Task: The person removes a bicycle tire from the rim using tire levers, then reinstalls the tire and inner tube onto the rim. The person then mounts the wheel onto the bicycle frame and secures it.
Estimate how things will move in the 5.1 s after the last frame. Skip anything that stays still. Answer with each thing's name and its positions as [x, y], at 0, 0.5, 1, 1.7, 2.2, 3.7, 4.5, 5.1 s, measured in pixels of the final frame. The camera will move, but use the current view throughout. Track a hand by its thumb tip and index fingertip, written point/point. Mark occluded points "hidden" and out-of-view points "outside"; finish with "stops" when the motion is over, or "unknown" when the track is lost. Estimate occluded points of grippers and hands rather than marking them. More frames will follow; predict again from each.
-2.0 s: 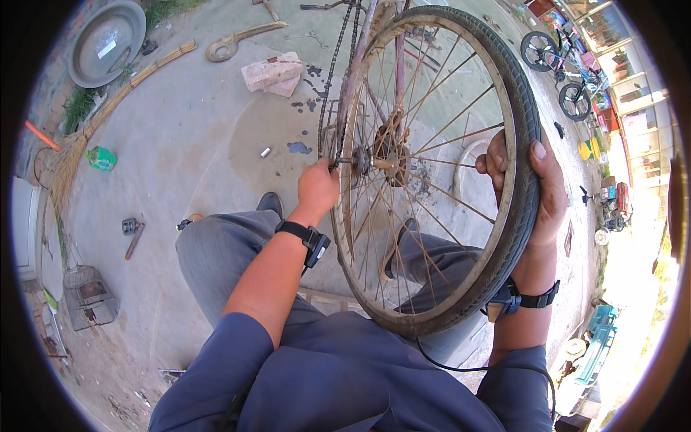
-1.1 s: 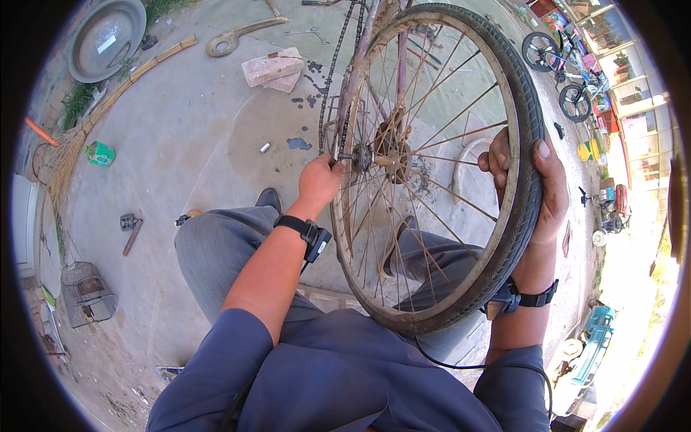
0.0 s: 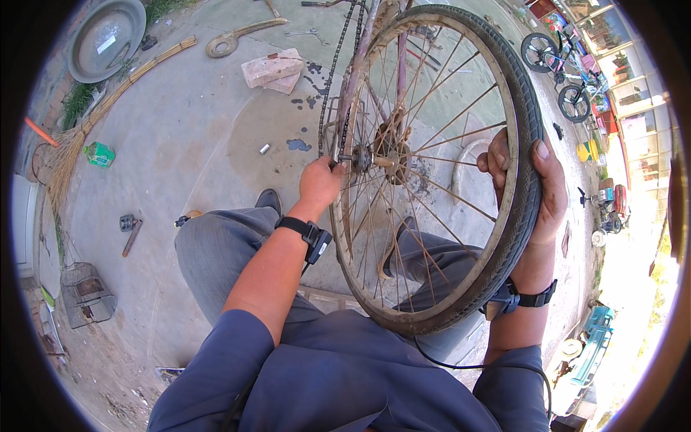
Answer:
bicycle chain: [339, 78] [339, 78] [339, 78] [340, 82] [352, 78] [381, 70] [376, 70] [372, 70]
left hand: [343, 164]/[331, 169] [344, 165]/[332, 170] [344, 165]/[332, 169] [343, 161]/[332, 161] [334, 148]/[330, 151] [372, 179]/[368, 158] [366, 178]/[366, 157] [363, 176]/[361, 155]

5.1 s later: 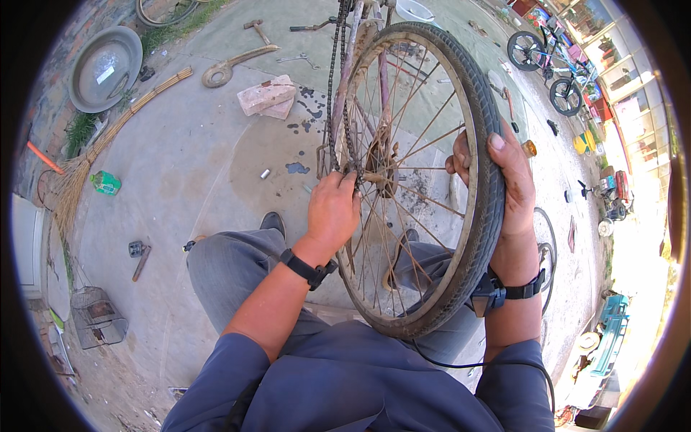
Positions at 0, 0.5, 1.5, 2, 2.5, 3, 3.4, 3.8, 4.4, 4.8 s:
spoked bicycle wheel with black tire: [417, 179] [417, 180] [417, 182] [419, 184] [420, 184] [416, 185] [407, 187] stops
right hand: [499, 125]/[463, 107] [492, 134]/[464, 104] [497, 124]/[462, 106] [496, 132]/[464, 111] [502, 130]/[468, 108] [493, 123]/[462, 104] [480, 122]/[442, 88] [479, 123]/[446, 97] [482, 131]/[457, 98] [474, 126]/[449, 92]

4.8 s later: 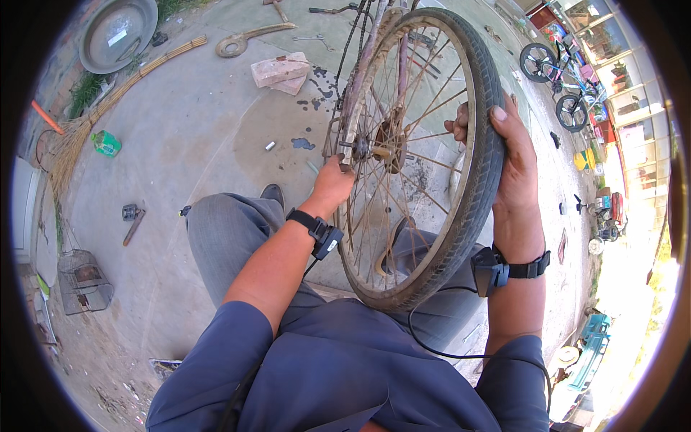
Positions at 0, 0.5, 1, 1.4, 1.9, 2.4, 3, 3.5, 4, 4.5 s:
spoked bicycle wheel with black tire: [418, 160] [408, 158] [396, 156] [378, 148] [376, 153] [393, 152] stops
small wooden stool: [333, 286] [333, 286] [333, 286] [333, 286] [333, 286] [333, 286] [329, 261] [287, 322] [160, 388] outside
left hand: [348, 171]/[342, 158] [348, 167]/[344, 160] [337, 146]/[333, 138] [345, 164]/[359, 160] [298, 187]/[315, 151] [208, 257]/[211, 253] [279, 314]/[278, 316] [312, 385]/[310, 387] outside outside
right hand: [494, 109]/[470, 79] [477, 86]/[450, 66] [450, 79]/[429, 52] [419, 61]/[403, 38] [445, 76]/[432, 48] [489, 126]/[476, 109] [431, 73]/[420, 72] [425, 82]/[413, 91] [467, 70]/[455, 85] [432, 57]/[448, 41]

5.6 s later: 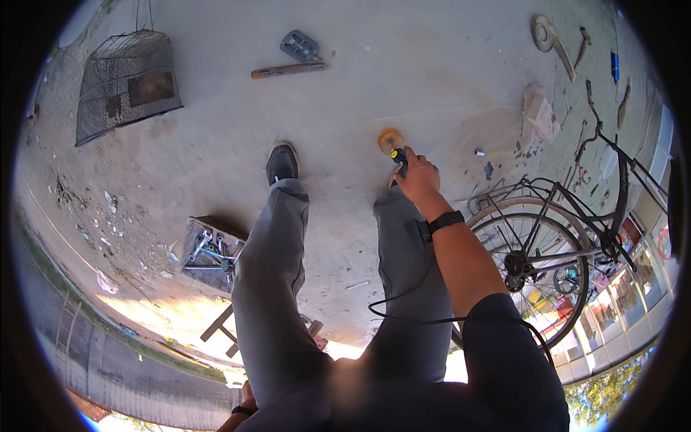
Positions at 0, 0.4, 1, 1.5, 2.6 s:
orange spray bottle with yellow nozzle: [393, 146] [387, 143] [249, 19] [245, 21] hidden
right hand: [398, 176]/[408, 149] [395, 156]/[399, 141] [263, 16]/[270, 2] [336, 90]/[345, 69] [525, 258]/[517, 253]

